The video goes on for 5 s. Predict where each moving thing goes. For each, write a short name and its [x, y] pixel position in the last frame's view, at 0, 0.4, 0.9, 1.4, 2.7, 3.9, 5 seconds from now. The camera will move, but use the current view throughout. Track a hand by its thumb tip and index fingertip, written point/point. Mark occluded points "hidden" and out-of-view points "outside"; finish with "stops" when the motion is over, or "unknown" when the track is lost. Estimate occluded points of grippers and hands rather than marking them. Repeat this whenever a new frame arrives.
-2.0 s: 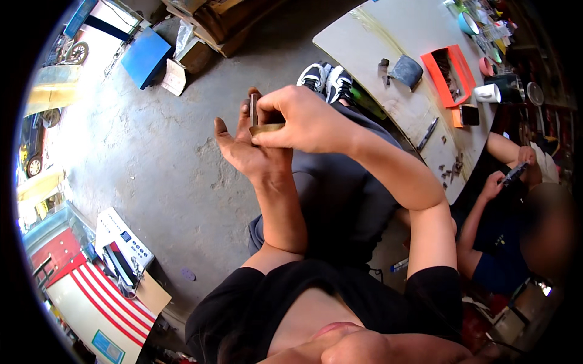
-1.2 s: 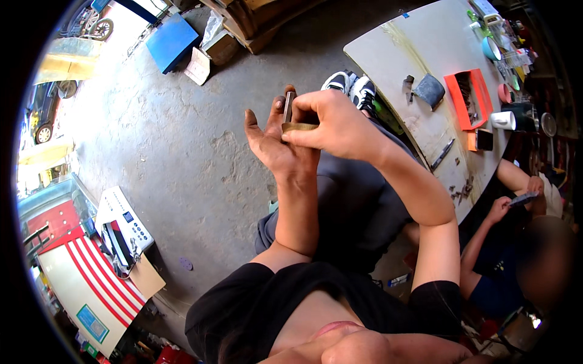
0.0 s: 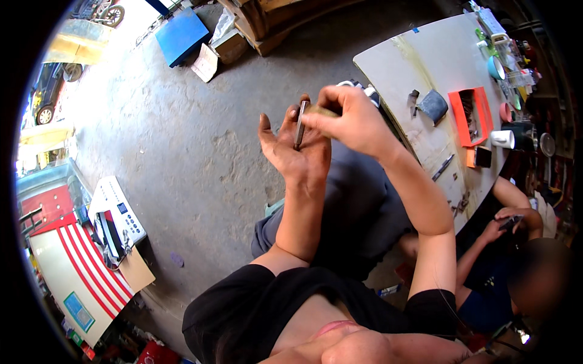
slim dark wooden stick: [300, 126] [301, 122] [300, 123] [302, 124] [311, 121] [306, 124] [303, 124]
folded tan sandpaper: [322, 112] [317, 117] [315, 121] [321, 111] [355, 108] [317, 133] [317, 117]
left hand: [262, 118]/[293, 112] [261, 115]/[296, 111] [262, 117]/[295, 111] [264, 116]/[294, 112] [277, 111]/[302, 113] [262, 118]/[294, 117] [263, 113]/[292, 108]
right hand: [307, 119]/[322, 117] [304, 122]/[320, 122] [304, 125]/[320, 124] [309, 117]/[328, 118] [347, 72]/[339, 93] [309, 126]/[315, 132] [312, 106]/[314, 113]

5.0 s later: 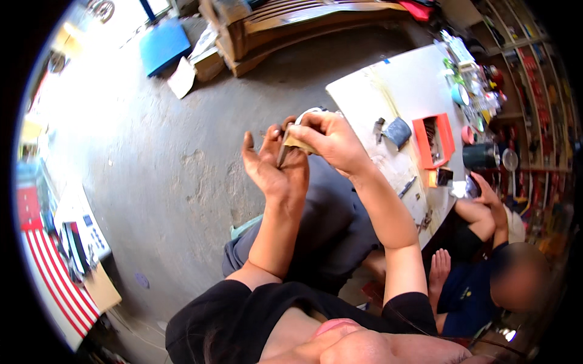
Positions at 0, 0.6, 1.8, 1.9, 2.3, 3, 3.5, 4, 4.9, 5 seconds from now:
slim dark wooden stick: [283, 148] [261, 139] [283, 145] [282, 145] [278, 145] [272, 152] [233, 147] [236, 133] [236, 136] [242, 132]
folded tan sandpaper: [298, 143] [278, 148] [292, 159] [290, 160] [290, 160] [279, 171] [252, 162] [249, 156] [247, 152] [257, 147]
left hand: [246, 136]/[275, 133] [235, 139]/[255, 119] [251, 139]/[273, 134] [251, 140]/[272, 134] [247, 140]/[269, 133] [237, 147]/[261, 140] [214, 142]/[233, 120] [215, 133]/[235, 110] [218, 130]/[240, 110] [223, 130]/[242, 110]
right hand: [294, 132]/[295, 139] [278, 136]/[281, 132] [287, 151]/[291, 152] [286, 151]/[291, 153] [288, 147]/[291, 149] [279, 159]/[285, 158] [248, 157]/[252, 153] [248, 148]/[250, 144] [247, 140]/[253, 136] [253, 134]/[257, 131]

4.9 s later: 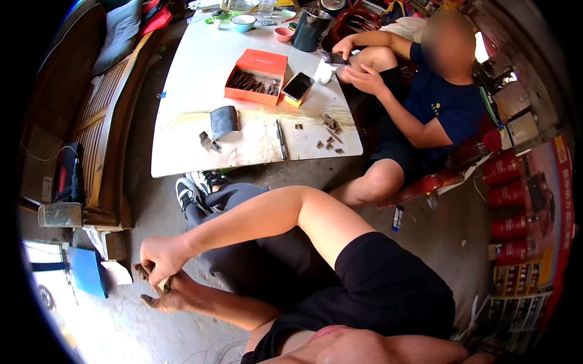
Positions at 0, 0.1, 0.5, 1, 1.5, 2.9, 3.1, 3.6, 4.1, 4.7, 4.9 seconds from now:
slim dark wooden stick: [152, 280] [151, 274] [154, 275] [164, 272] [161, 268] [162, 271] [161, 267] [161, 255] [160, 251] [164, 254] [167, 249]
folded tan sandpaper: [163, 283] [162, 274] [161, 281] [162, 267] [152, 256] [154, 255] [161, 268] hidden hidden hidden [161, 233]
left hand: [141, 293]/[137, 265] [142, 289]/[138, 263] [143, 290]/[136, 268] [149, 290]/[150, 271] [150, 280]/[150, 267] [150, 280]/[149, 268] [149, 277]/[146, 257] [147, 262]/[145, 240] [145, 261]/[144, 238] [148, 269]/[148, 245] [152, 265]/[153, 244]
right hand: [153, 280]/[154, 271] [150, 273]/[152, 266] [150, 278]/[155, 270] [152, 268]/[161, 263] [140, 252]/[148, 256] [141, 254]/[154, 261] [148, 264]/[152, 253] [163, 255]/[167, 244] [156, 252]/[158, 242] [150, 249]/[157, 236] [156, 245]/[164, 236]

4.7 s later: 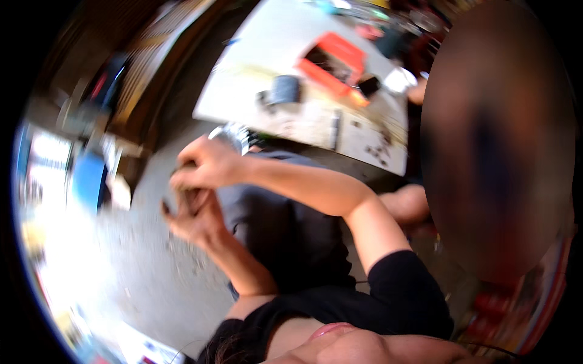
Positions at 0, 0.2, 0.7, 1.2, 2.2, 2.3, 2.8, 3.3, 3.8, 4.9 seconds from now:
slim dark wooden stick: [187, 193] [194, 190] [197, 192] [196, 193] [189, 199] [196, 195] [191, 195] [180, 207] [185, 197] [195, 198]
folded tan sandpaper: hidden [197, 173] [202, 186] [198, 179] [198, 198] [198, 182] [198, 196] [188, 203] [189, 189] [196, 185]
left hand: [164, 201]/[175, 177] [170, 198]/[181, 180] [172, 202]/[185, 190] [171, 203]/[183, 191] [169, 208]/[181, 196] [171, 206]/[183, 194] [168, 211]/[179, 194] [164, 211]/[170, 186] [163, 207]/[172, 182] [171, 208]/[183, 196]
right hand: [178, 184]/[189, 174] [187, 183]/[199, 177] [198, 201]/[207, 188] [194, 195]/[204, 185] [194, 205]/[203, 193] [195, 198]/[203, 187] [192, 208]/[201, 196] [188, 216]/[192, 198] [188, 212]/[192, 195] [194, 200]/[205, 188]

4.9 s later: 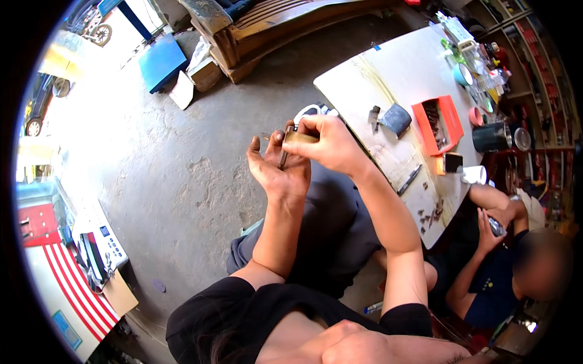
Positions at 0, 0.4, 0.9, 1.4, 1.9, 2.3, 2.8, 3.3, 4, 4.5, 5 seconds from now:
slim dark wooden stick: [285, 148] [281, 144] [283, 145] [282, 146] [281, 147] [278, 146] [278, 146] [281, 145] [275, 143] stops
folded tan sandpaper: [301, 138] [292, 151] [294, 149] [299, 140] [296, 138] [289, 153] [293, 143] [296, 137] [286, 149] [291, 137] [287, 144]
right hand: [288, 149]/[305, 147] [285, 154]/[299, 152] [284, 157]/[298, 153] [285, 151]/[299, 149] [285, 151]/[297, 148] [280, 160]/[293, 156] [281, 153]/[295, 150] [283, 147]/[297, 146] [277, 153]/[291, 152] stops

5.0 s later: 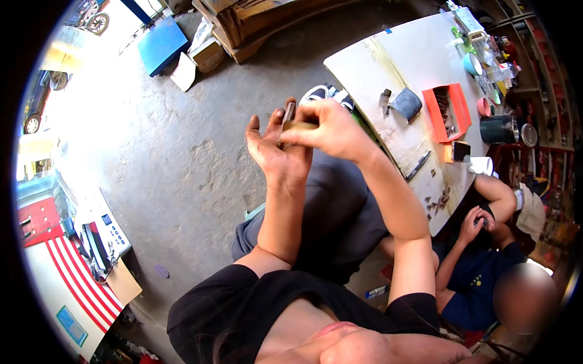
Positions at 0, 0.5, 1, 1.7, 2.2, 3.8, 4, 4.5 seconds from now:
slim dark wooden stick: [286, 125] [290, 123] [287, 123] [283, 123] [273, 120] [263, 126] [267, 124] [274, 126]
folded tan sandpaper: [300, 126] [312, 111] [307, 115] [298, 117] [287, 120] [272, 146] [278, 146] [284, 143]
left hand: [254, 119]/[278, 115] [264, 115]/[283, 112] [264, 116]/[282, 111] [257, 117]/[278, 107] [249, 117]/[271, 109] [233, 125]/[253, 119] [236, 123]/[257, 118] [236, 122]/[265, 118]
right hand: [291, 132]/[305, 131] [297, 114]/[309, 120] [303, 99]/[300, 112] [285, 111]/[288, 119] [279, 109]/[281, 117] [267, 135]/[278, 137] [270, 135]/[281, 138] [278, 130]/[285, 137]

